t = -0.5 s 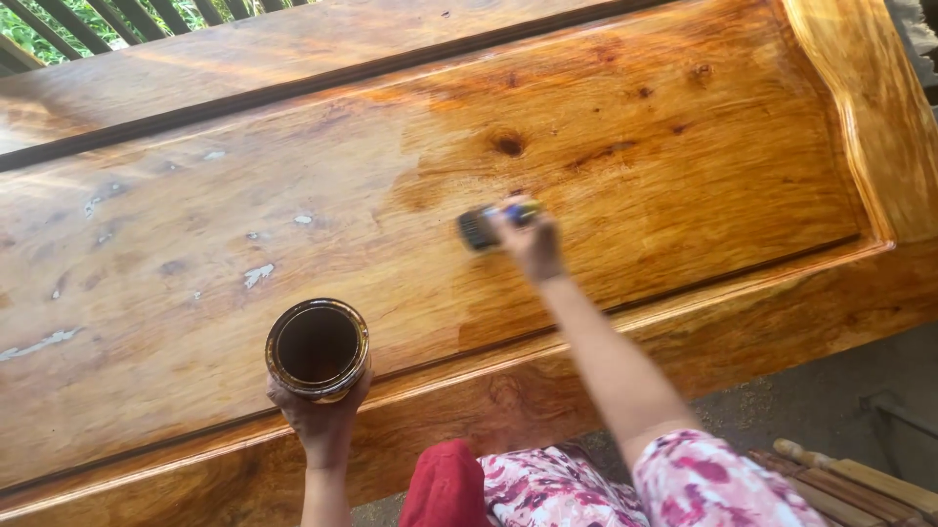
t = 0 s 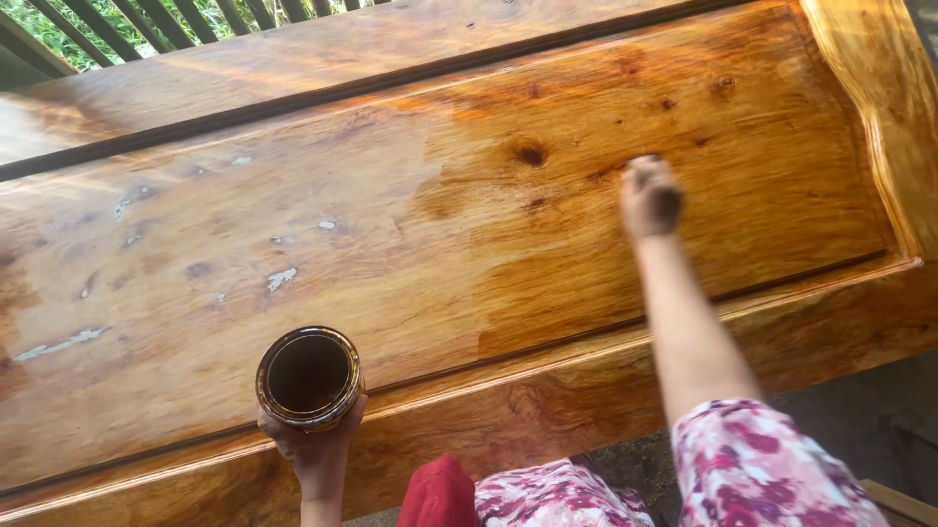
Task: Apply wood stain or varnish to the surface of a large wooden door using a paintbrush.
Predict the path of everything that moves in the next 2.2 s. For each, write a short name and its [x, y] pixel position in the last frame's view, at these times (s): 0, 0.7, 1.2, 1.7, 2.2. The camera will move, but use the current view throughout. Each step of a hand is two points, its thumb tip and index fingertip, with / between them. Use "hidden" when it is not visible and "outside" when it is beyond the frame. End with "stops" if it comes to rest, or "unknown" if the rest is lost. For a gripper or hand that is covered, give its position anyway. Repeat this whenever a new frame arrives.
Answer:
paintbrush with blue and yellow handle: [649, 174] [754, 180] [648, 262] [634, 266] [733, 295]
open can of wood stain: [309, 379] [322, 367] stops
left hand: [364, 398]/[274, 386] [376, 385]/[288, 369] [377, 378]/[289, 358] [376, 382]/[285, 360] [378, 384]/[293, 357]
right hand: [633, 168]/[633, 172] [750, 170]/[761, 170] [646, 259]/[650, 257] [620, 270]/[625, 265] [737, 289]/[741, 293]

